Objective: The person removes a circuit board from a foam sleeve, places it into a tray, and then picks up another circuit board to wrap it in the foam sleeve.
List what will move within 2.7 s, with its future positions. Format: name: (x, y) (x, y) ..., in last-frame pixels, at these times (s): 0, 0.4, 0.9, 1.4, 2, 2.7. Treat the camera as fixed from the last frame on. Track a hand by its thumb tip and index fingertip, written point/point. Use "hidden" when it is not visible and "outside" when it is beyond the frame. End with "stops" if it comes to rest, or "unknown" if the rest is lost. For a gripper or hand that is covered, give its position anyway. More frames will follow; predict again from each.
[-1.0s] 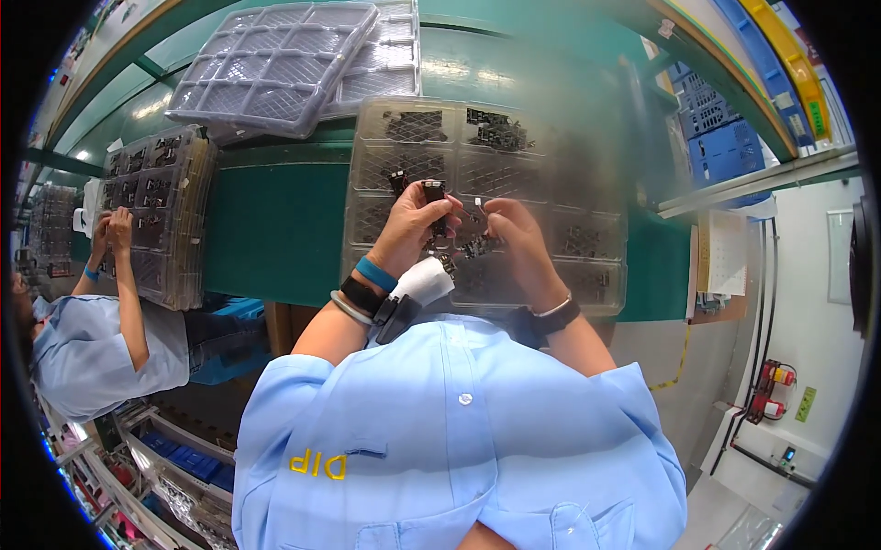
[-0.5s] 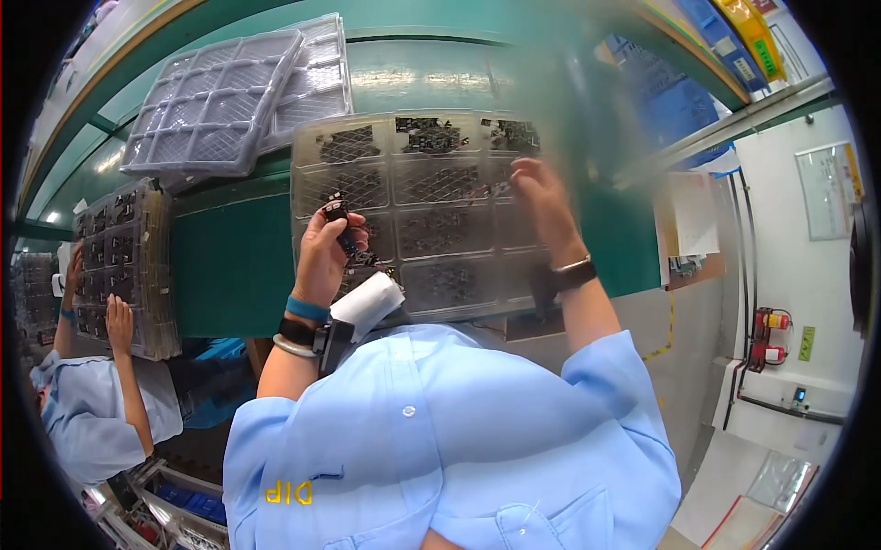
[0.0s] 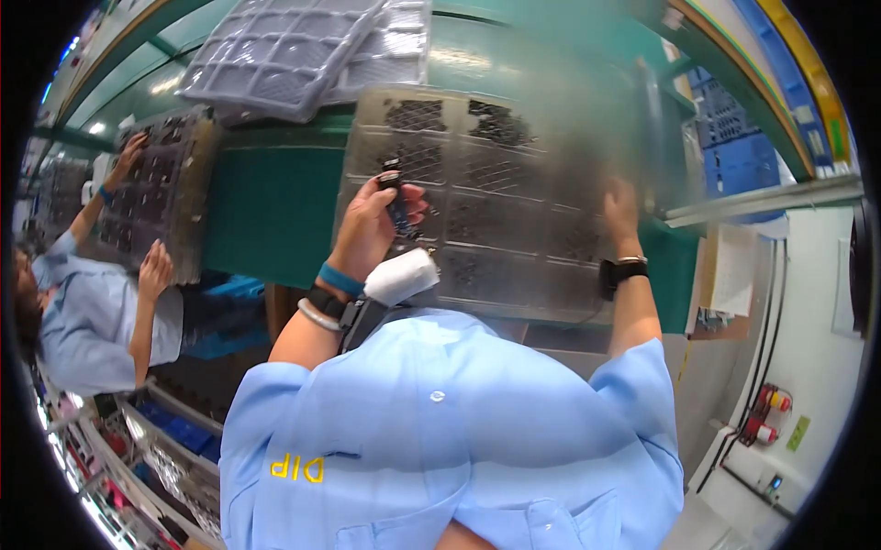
small dark circuit board with wires: (395, 199) (413, 205) (561, 176) (579, 172) (571, 170) (571, 170)
left hand: (388, 191)/(398, 178) (406, 193)/(421, 176) (412, 215)/(421, 194) (372, 224)/(378, 204) (388, 233)/(395, 216) (390, 235)/(397, 218)
right hand: (606, 192)/(603, 178) (501, 194)/(496, 188) (569, 191)/(566, 177) (605, 175)/(607, 165) (606, 191)/(610, 193) (595, 195)/(600, 195)

